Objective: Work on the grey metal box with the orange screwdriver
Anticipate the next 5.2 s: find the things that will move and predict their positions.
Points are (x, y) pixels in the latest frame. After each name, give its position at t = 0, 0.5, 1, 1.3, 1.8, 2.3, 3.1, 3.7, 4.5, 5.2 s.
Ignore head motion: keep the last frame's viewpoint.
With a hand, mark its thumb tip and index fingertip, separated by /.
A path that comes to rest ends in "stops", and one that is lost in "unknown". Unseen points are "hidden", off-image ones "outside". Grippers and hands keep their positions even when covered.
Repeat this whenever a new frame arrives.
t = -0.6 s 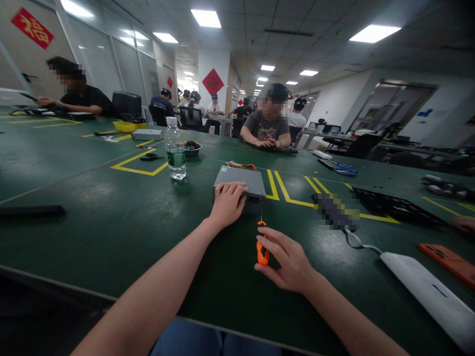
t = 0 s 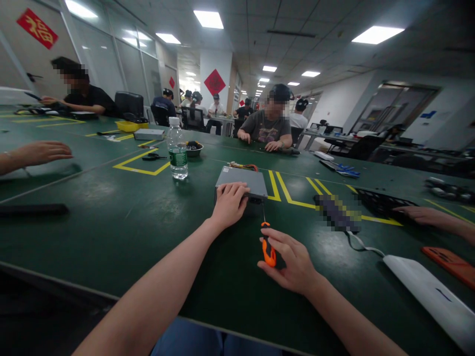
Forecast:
orange and black screwdriver: (266, 233) (268, 234) (268, 235) (266, 232) (267, 233) (258, 233) (253, 231) (249, 231) stops
right hand: (260, 263)/(262, 243) (260, 262)/(265, 244) (261, 264)/(265, 243) (261, 261)/(262, 240) (263, 260)/(261, 241) (254, 264)/(256, 244) (251, 263)/(244, 240) (248, 265)/(241, 245) (245, 264)/(243, 245) (244, 262)/(235, 245)

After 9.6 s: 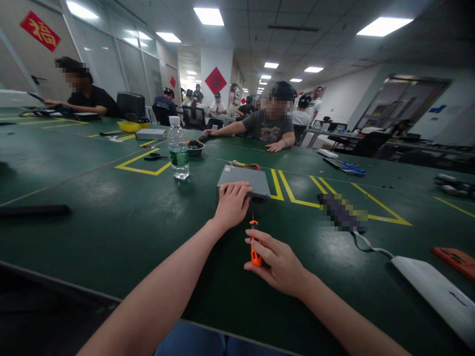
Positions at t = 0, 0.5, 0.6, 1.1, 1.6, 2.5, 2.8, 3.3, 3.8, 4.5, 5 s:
orange and black screwdriver: (255, 232) (253, 232) (252, 231) (263, 232) (278, 233) (276, 232) stops
right hand: (248, 268)/(247, 245) (247, 268)/(248, 244) (251, 262)/(246, 242) (261, 251)/(261, 246) (278, 250)/(274, 246) (272, 248)/(270, 240) (273, 251)/(270, 242) (274, 260)/(268, 244) (272, 262)/(265, 246) (270, 263)/(272, 243) (267, 263)/(267, 245)

